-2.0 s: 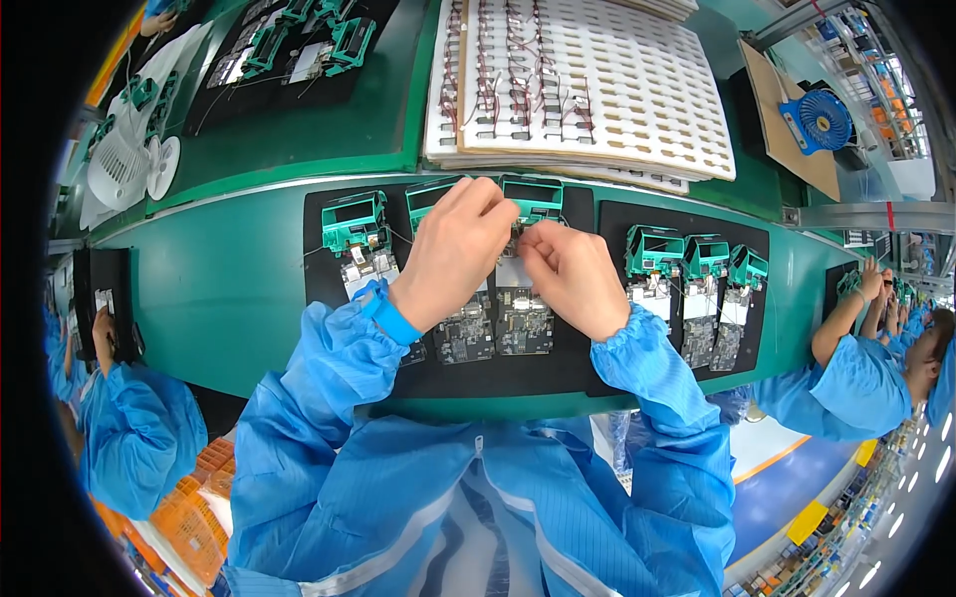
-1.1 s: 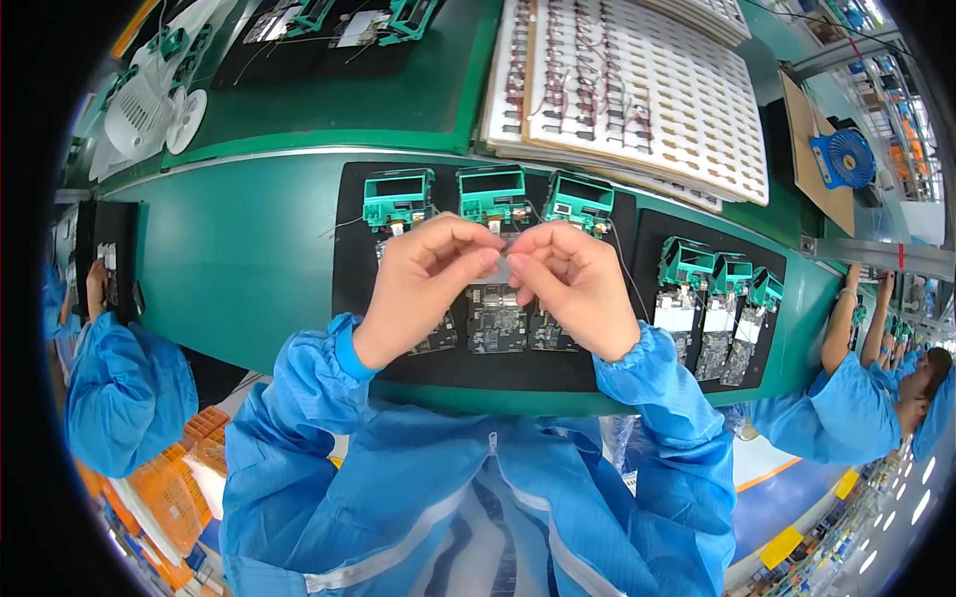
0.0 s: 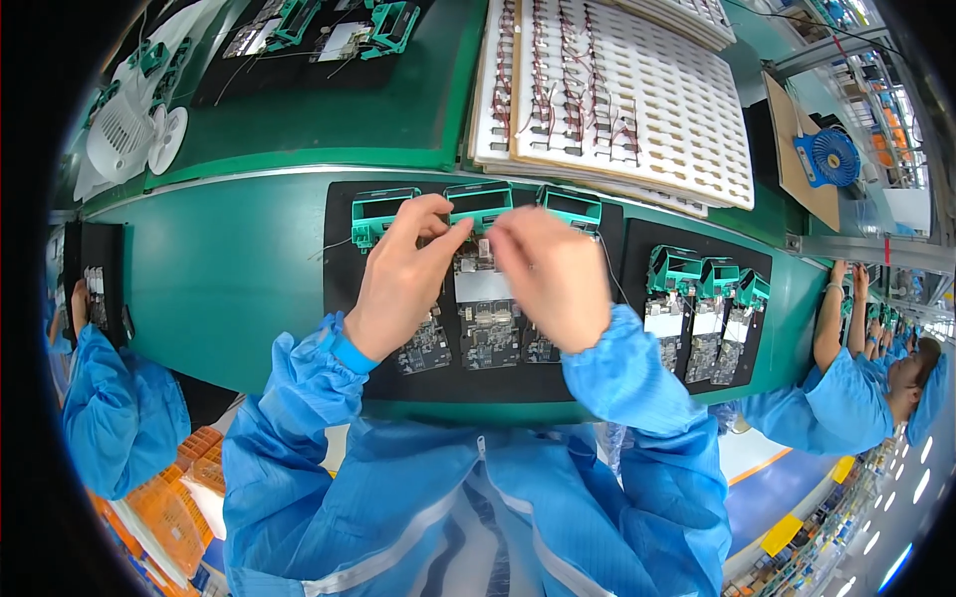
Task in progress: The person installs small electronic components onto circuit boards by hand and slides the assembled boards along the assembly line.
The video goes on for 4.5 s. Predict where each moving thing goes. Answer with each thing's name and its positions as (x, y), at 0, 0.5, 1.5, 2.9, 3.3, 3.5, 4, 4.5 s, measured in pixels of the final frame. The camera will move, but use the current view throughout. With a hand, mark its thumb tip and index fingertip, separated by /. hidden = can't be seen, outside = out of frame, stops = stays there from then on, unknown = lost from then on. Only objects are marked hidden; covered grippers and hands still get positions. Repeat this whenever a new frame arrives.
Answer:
small speaker with wires: (469, 227) (465, 229) (422, 249) (422, 249) (422, 249) (422, 249) hidden hidden
left hand: (444, 255)/(467, 224) (424, 255)/(461, 224) (333, 259)/(332, 251) (324, 263)/(345, 244) (321, 257)/(343, 244) (319, 263)/(337, 250) (315, 269)/(328, 252) (318, 263)/(323, 254)
right hand: (509, 233)/(509, 225) (657, 146)/(660, 142) (368, 291)/(377, 288) (529, 233)/(537, 236) (549, 234)/(552, 237) (568, 236)/(574, 241) (434, 260)/(437, 254) (429, 253)/(435, 251)

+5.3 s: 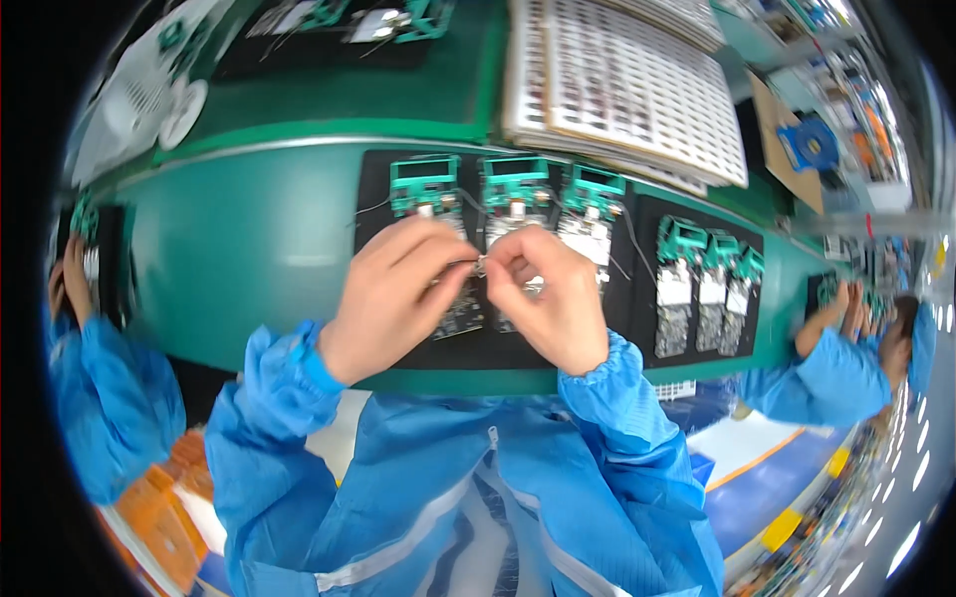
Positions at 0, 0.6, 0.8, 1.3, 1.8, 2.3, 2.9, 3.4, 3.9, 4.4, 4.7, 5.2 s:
black tray with three circuit boards: (496, 261) (566, 243) (600, 256) (702, 303) (727, 270) stops
black tray with three circuit boards: hidden hidden hidden (283, 33) (283, 33) (267, 38) (261, 139) (369, 287) (434, 283) (507, 272) (522, 281) (506, 284)
left hand: (449, 271)/(454, 248) (432, 256)/(428, 218) (498, 285)/(485, 244) (648, 341)/(645, 298) (235, 103)/(241, 115) (229, 75)/(233, 77) (147, 258)/(197, 205) (184, 318)/(198, 284) (284, 333)/(285, 304) (393, 294)/(387, 258) (400, 296)/(392, 260) (501, 202)/(529, 134)
right hand: (492, 273)/(500, 266) (764, 412)/(761, 414) (757, 407)/(755, 409) (694, 411)/(697, 408) (748, 406)/(757, 380) (276, 139)/(312, 116) (314, 194)/(315, 186) (529, 295)/(525, 285) (686, 131)/(661, 109) (683, 123)/(672, 107) (687, 114)/(678, 105) (710, 123)/(699, 104)

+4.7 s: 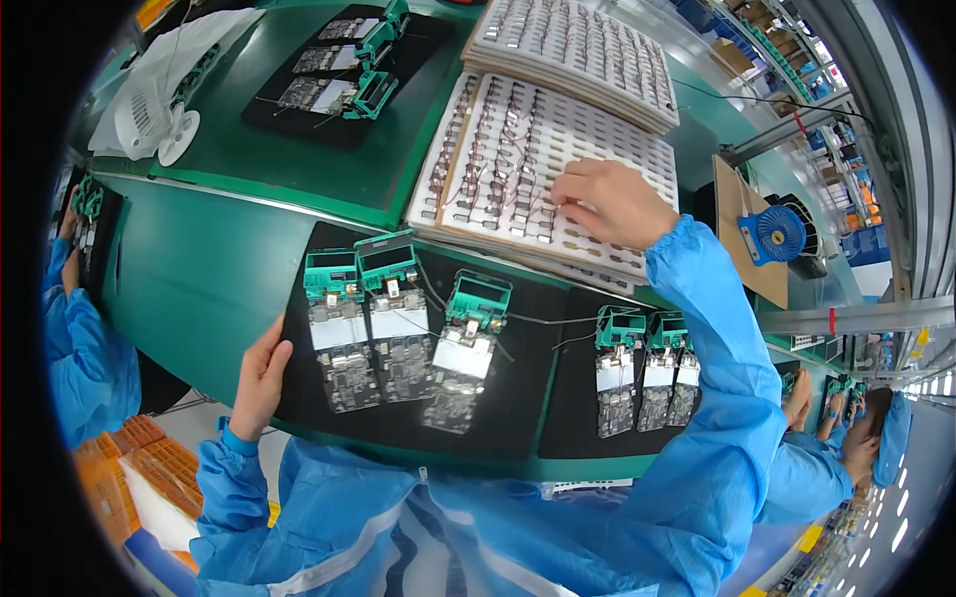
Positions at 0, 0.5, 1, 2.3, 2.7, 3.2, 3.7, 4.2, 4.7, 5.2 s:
small speaker with wires: (554, 206) (556, 210) (514, 357) (455, 322) (454, 302) (450, 298) (442, 309) stops
small speaker with wires: hidden hidden hidden hidden hidden (441, 346) (386, 338) (365, 283) stops
left hand: (287, 345)/(290, 314) (360, 288)/(386, 232) (374, 269)/(402, 250) (446, 310)/(457, 302) (443, 307)/(448, 299) (413, 319)/(450, 302) (356, 341)/(375, 325) (337, 283)/(341, 270) (340, 283)/(342, 275) (323, 300)/(346, 277)
right hand: (570, 212)/(561, 201) (596, 222)/(578, 202) (510, 397)/(511, 389) (453, 360)/(452, 360) (442, 345)/(440, 345) (453, 361)/(446, 362) (378, 362)/(375, 369) (353, 311)/(357, 308) (356, 308)/(360, 305) (368, 314)/(371, 315)

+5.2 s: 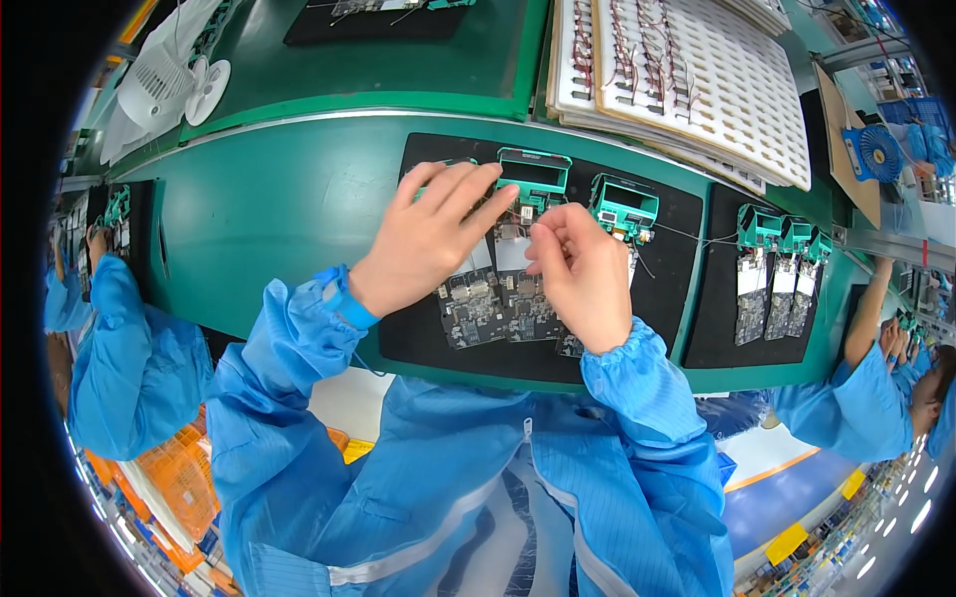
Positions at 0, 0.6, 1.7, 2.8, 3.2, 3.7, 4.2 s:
small speaker with wires: hidden (427, 274) (406, 213) (403, 228) (398, 231) (392, 234) (390, 234)
left hand: (468, 224)/(504, 189) (418, 284)/(422, 266) (387, 239)/(404, 210) (393, 242)/(398, 230) (385, 252)/(391, 235) (378, 249)/(381, 235) (373, 232)/(370, 222)
right hand: (536, 233)/(540, 234) (436, 281)/(440, 278) (581, 218)/(579, 207) (489, 216)/(498, 221) (479, 226)/(483, 226) (536, 208)/(546, 214) (442, 265)/(443, 261)

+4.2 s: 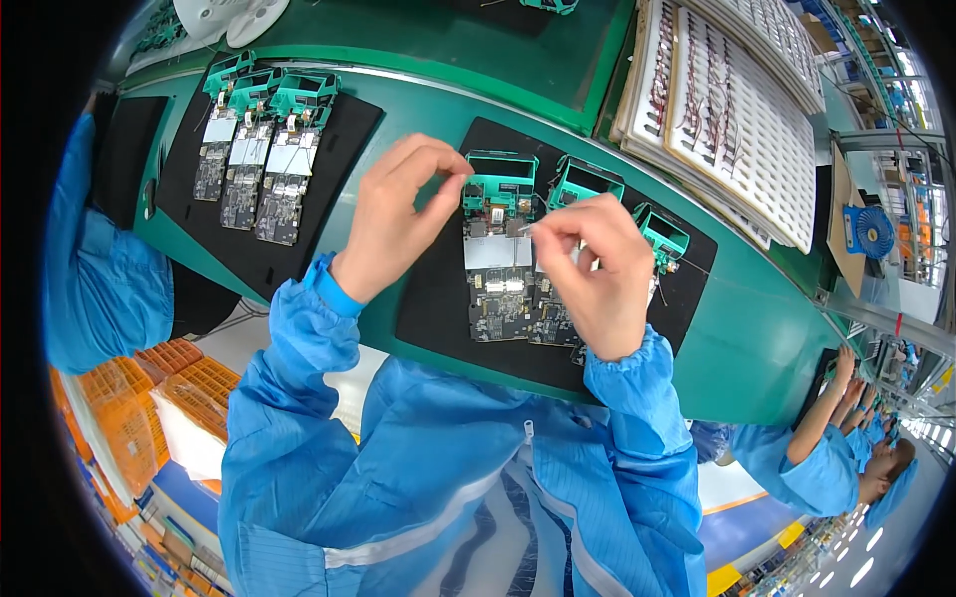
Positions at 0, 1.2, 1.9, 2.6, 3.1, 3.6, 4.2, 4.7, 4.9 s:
black tray with three circuit boards: (553, 266) (737, 320) (780, 349) stops
black tray with three circuit boards: (263, 172) (263, 172) (263, 172) (306, 184) (471, 256) (585, 262) (598, 262) stops
left hand: (452, 182)/(458, 171) (751, 325)/(749, 277) (568, 368)/(582, 328) (174, 187)/(177, 176) (302, 257)/(296, 234) (486, 223)/(478, 201) (630, 188)/(668, 130) (665, 213)/(697, 160) (672, 232)/(714, 177)
right hand: (537, 234)/(545, 230) (768, 474)/(762, 475) (705, 473)/(720, 465) (546, 367)/(551, 326) (639, 363)/(640, 348) (786, 164)/(782, 148) (774, 144)/(777, 131) (777, 155)/(777, 141) (791, 157)/(789, 147)

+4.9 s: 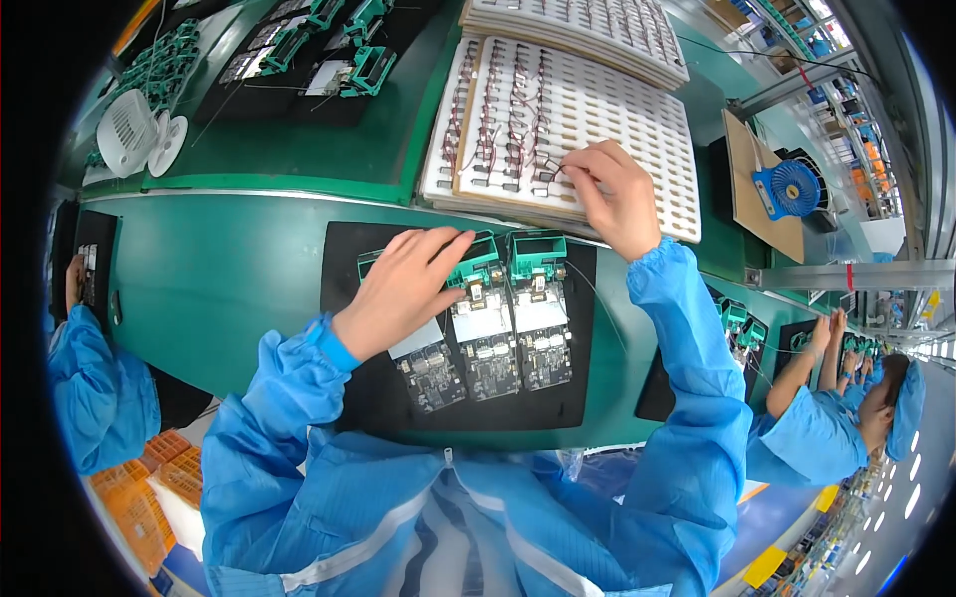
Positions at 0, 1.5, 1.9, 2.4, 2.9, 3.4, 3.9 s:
small speaker with wires: (551, 172) (533, 261) (532, 259) (528, 251) (530, 260) stops
small speaker with wires: hidden hidden hidden (547, 331) (472, 351) (458, 284) (464, 283)
left hand: (453, 299)/(473, 236) (549, 270)/(554, 264) (531, 291)/(559, 258) (510, 301)/(545, 273) (462, 350)/(474, 346) (448, 295)/(457, 278) (443, 304)/(461, 283)
right hand: (578, 173)/(570, 164) (573, 294)/(572, 292) (568, 299)/(565, 299) (561, 326)/(549, 325) (492, 347)/(487, 349) (472, 318)/(476, 318) (480, 312)/(482, 314)

